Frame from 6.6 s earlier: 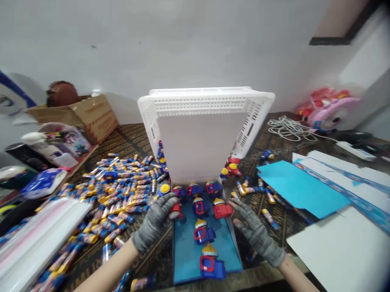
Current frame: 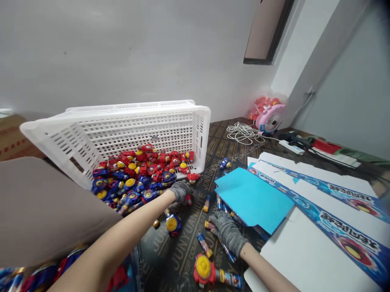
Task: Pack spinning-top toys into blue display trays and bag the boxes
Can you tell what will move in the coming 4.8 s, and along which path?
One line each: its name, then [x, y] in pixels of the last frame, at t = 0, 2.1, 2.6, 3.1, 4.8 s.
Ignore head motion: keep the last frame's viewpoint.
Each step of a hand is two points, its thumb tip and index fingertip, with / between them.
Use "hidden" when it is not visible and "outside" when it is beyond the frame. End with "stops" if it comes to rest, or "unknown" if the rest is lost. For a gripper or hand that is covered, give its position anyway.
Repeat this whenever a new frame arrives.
red spinning-top toy: [188, 197] [197, 224] [201, 234] [205, 232] [196, 239]
blue cardboard insert sheet: [253, 199] [260, 186] [294, 175] [289, 199] [289, 199]
stack of flat printed box blanks: [326, 231] [349, 263] outside [362, 227] [362, 227]
left hand: [197, 195]/[192, 193] [206, 213]/[199, 215] [205, 227]/[201, 226] [213, 230]/[211, 221] [181, 204]/[180, 206]
right hand: [213, 229]/[209, 220] [293, 219]/[277, 202] [350, 220]/[322, 201] [238, 179]/[241, 168] [203, 225]/[202, 210]

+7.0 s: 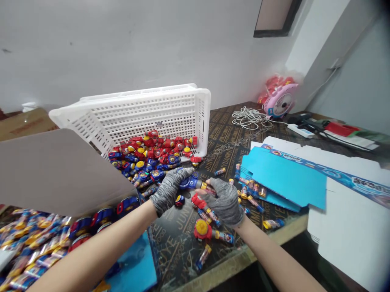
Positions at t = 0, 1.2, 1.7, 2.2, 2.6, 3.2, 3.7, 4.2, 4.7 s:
red spinning-top toy: [199, 201] [199, 201] [199, 201] [199, 201] [199, 201] [199, 201] [199, 201] [186, 209] [183, 189]
blue spinning-top toy: [188, 183] [197, 192] stops
red spinning-top toy: [196, 161] [200, 162] [201, 167] [203, 175] [204, 196] [176, 213] [117, 259] outside outside
blue and yellow candy tube: [207, 188] [211, 204] stops
blue and yellow candy tube: hidden hidden [221, 176] [221, 179] [218, 203] [193, 236] [142, 287] outside outside
left hand: [193, 169]/[192, 173] [204, 165]/[201, 162] unknown
right hand: [200, 191]/[204, 184] [218, 184]/[217, 176] [220, 176]/[217, 173] [220, 178]/[217, 174] [212, 211]/[207, 206] [189, 228]/[185, 249] [136, 291]/[147, 276] [188, 215]/[186, 202] [178, 200]/[185, 179]

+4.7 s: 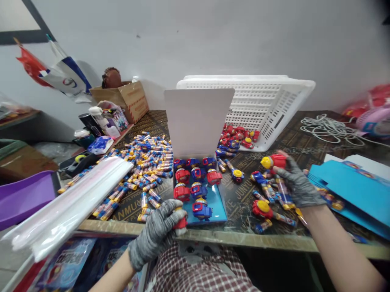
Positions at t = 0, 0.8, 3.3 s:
blue display box with lid: [197, 166] [197, 166] [201, 187]
red spinning-top toy: [275, 162] [220, 193] hidden
left hand: [179, 227]/[185, 215] [179, 223]/[184, 212] [178, 189]/[176, 161]
right hand: [272, 167]/[277, 155] [221, 199]/[220, 189] [224, 194]/[219, 197]

